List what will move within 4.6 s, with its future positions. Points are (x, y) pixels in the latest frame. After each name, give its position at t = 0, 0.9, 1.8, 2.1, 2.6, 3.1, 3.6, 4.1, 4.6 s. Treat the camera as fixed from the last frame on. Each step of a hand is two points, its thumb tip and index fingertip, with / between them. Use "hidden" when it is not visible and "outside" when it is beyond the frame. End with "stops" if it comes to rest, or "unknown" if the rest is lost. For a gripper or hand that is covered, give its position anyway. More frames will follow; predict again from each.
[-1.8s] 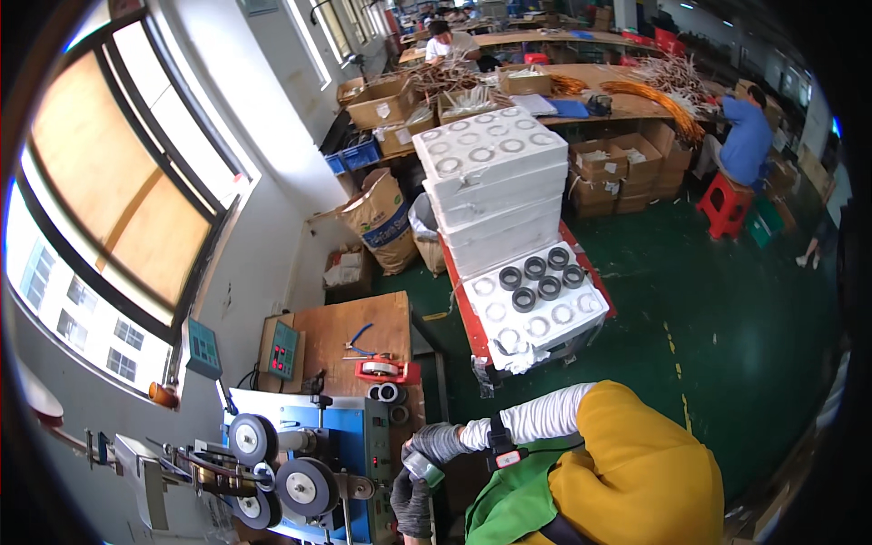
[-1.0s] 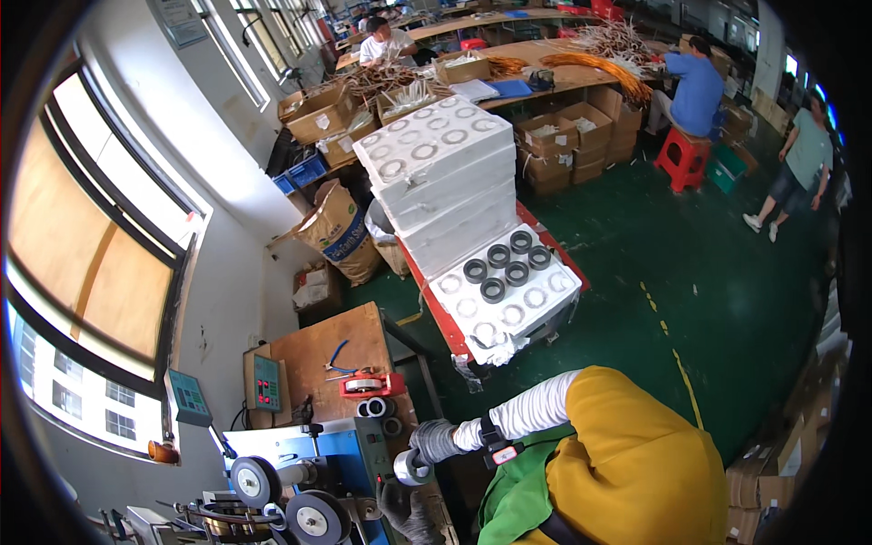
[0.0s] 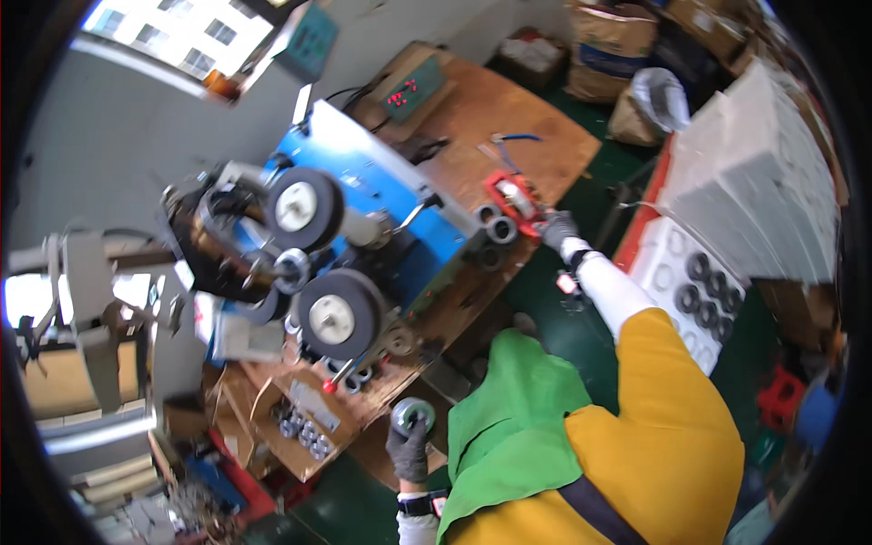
tape-wrapped metal ring: (413, 417) (431, 400) (467, 366) (488, 367) (467, 375) (446, 387) (324, 444) (328, 455) (400, 522)
left hand: (422, 421)/(411, 411) (439, 404)/(428, 395) (471, 380)/(459, 358) (490, 376)/(482, 354) (486, 380)/(468, 360) (465, 392)/(456, 377) (322, 440)/(325, 444) (327, 459)/(329, 450) (403, 527)/(403, 517)
right hand: (537, 224)/(542, 211) (543, 230)/(558, 227) (516, 340)/(496, 311) (498, 364)/(482, 332) (482, 382)/(461, 359) (458, 381)/(443, 356) (515, 312)/(517, 310) (517, 336)/(517, 334) (518, 370)/(520, 369)

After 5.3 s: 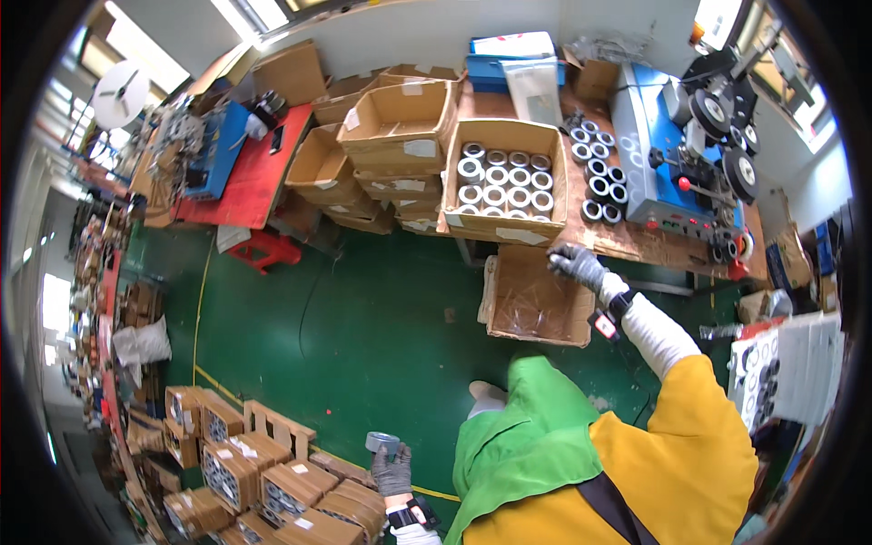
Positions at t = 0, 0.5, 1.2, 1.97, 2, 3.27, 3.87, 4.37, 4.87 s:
tape-wrapped metal ring: (383, 444) (341, 309) (348, 235) (354, 163) (358, 162) (465, 192) (465, 192) hidden hidden
bunch of silver wrapped rings: (530, 207) (530, 207) (535, 227) (531, 233) (532, 233) (483, 307) (378, 323) (263, 349) (197, 320)
bunch of silver wrapped rings: (530, 169) (530, 169) (530, 169) (530, 169) (530, 169) (530, 168) (524, 173) (444, 280) (337, 417)
left hand: (381, 447)/(379, 440) (341, 319)/(343, 318) (341, 242)/(346, 247) (346, 164)/(351, 174) (350, 164)/(354, 173) (508, 183)/(532, 187) (529, 178)/(528, 178) (469, 308)/(470, 317) (356, 429)/(355, 427)
right hand: (554, 257)/(551, 254) (537, 224)/(530, 203) (535, 244)/(539, 235) (528, 234)/(532, 245) (529, 234)/(533, 245) (465, 316)/(493, 320) (368, 320)/(386, 337) (276, 340)/(282, 358) (203, 315)/(207, 322)

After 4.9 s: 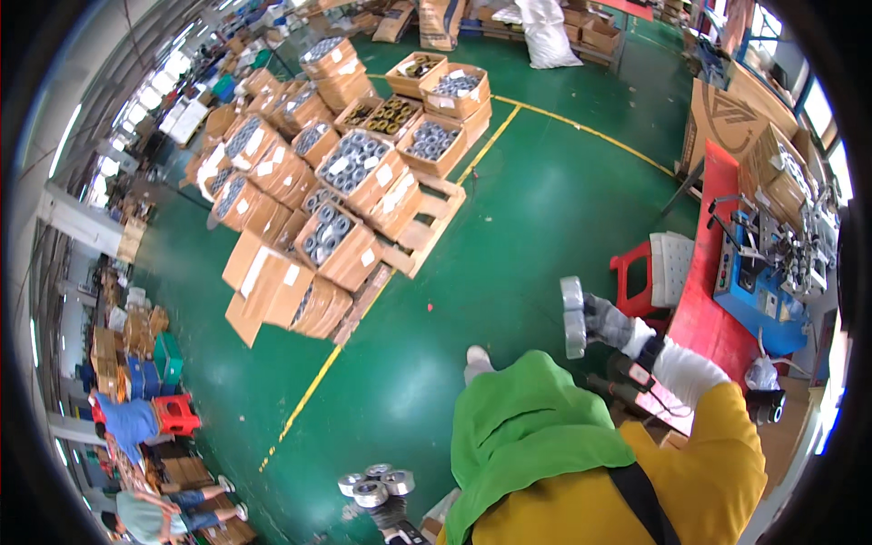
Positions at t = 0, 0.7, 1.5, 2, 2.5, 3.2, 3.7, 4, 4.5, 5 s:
bunch of silver wrapped rings: (574, 317) (637, 251) (596, 55) (558, 16) outside (412, 6) (354, 31) (340, 49) (334, 76) (338, 88)
bunch of silver wrapped rings: (376, 484) (433, 172) (452, 71) (454, 46) (427, 48) (390, 37) (357, 44) (348, 57) (338, 76) (345, 86)
left hand: (363, 484)/(369, 473) (421, 170)/(433, 171) (449, 74)/(454, 75) (445, 51)/(450, 49) (424, 50)/(426, 51) (385, 40)/(386, 41) (361, 45)/(357, 50) (351, 57)/(347, 65) (343, 75)/(339, 81) (348, 86)/(345, 92)
right hand: (579, 317)/(570, 301) (641, 248)/(646, 244) (598, 54)/(599, 51) (555, 14)/(556, 15) outside (412, 5)/(408, 7) (356, 29)/(352, 33) (335, 50)/(336, 53) (336, 72)/(333, 78) (340, 85)/(338, 90)

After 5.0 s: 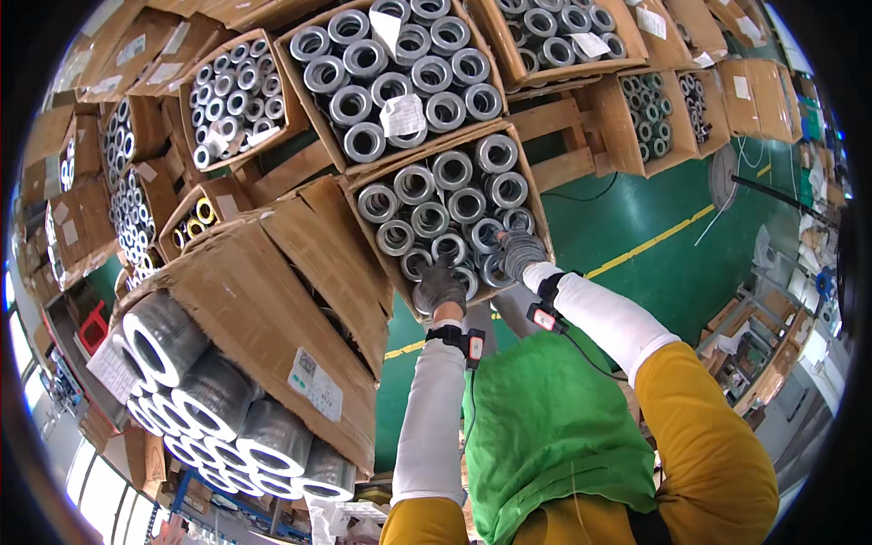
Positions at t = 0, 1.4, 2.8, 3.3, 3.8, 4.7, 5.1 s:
left hand: (452, 278)/(443, 253) (439, 505)/(437, 499) (259, 493)/(260, 490) (193, 459)/(195, 459) (130, 398)/(131, 397) (65, 302)/(67, 302) (35, 230)/(37, 228)
right hand: (504, 259)/(501, 239) (579, 322)/(580, 313) (233, 400)/(233, 390) (144, 370)/(148, 367) (136, 348)/(136, 340) (42, 237)/(46, 237) (75, 230)/(78, 226)

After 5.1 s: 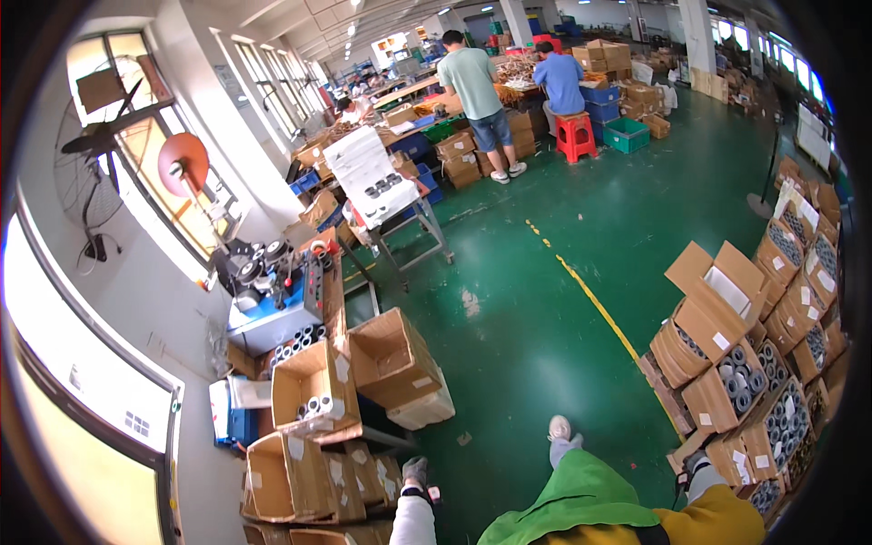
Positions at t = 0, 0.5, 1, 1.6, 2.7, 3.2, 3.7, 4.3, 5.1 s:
left hand: (425, 458)/(426, 457) (413, 451)/(408, 448) (343, 368)/(343, 370) (350, 351)/(354, 356) (311, 332)/(313, 328) (339, 318)/(342, 321) (358, 333)/(361, 335) (381, 374)/(386, 369) (369, 364)/(372, 367)
right hand: (677, 469)/(679, 466) (584, 340)/(586, 336) (510, 259)/(508, 261) (443, 238)/(444, 240) (345, 246)/(345, 249) (333, 233)/(333, 237) (342, 236)/(343, 238) (358, 236)/(359, 238) (393, 196)/(395, 189)

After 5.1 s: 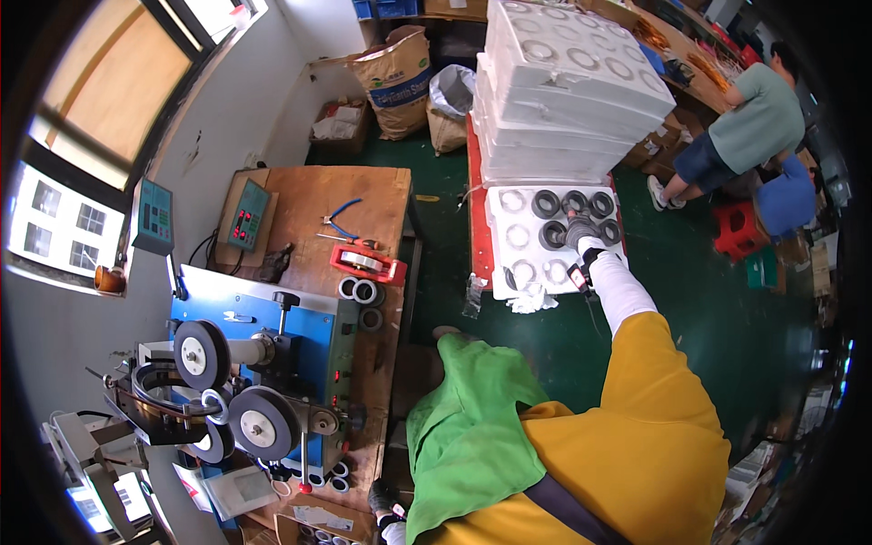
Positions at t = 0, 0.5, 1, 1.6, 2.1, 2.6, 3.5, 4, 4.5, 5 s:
bunch of four black rings: (564, 219) (564, 218) (549, 230) stops
left hand: (390, 482)/(392, 482) (397, 480)/(397, 479) (391, 477)/(389, 475) (397, 476)/(392, 474) (414, 487)/(406, 482) (398, 469)/(392, 463) (368, 466)/(371, 458) (351, 435)/(355, 420) (338, 438)/(349, 416) (343, 450)/(351, 424)
right hand: (559, 231)/(567, 209) (556, 230)/(563, 211) (540, 239)/(546, 221) (518, 185)/(520, 171) (513, 176)/(515, 160) (536, 181)/(535, 170) (476, 280)/(475, 280) (508, 287)/(509, 289) (481, 274)/(481, 274) (484, 264)/(484, 265)

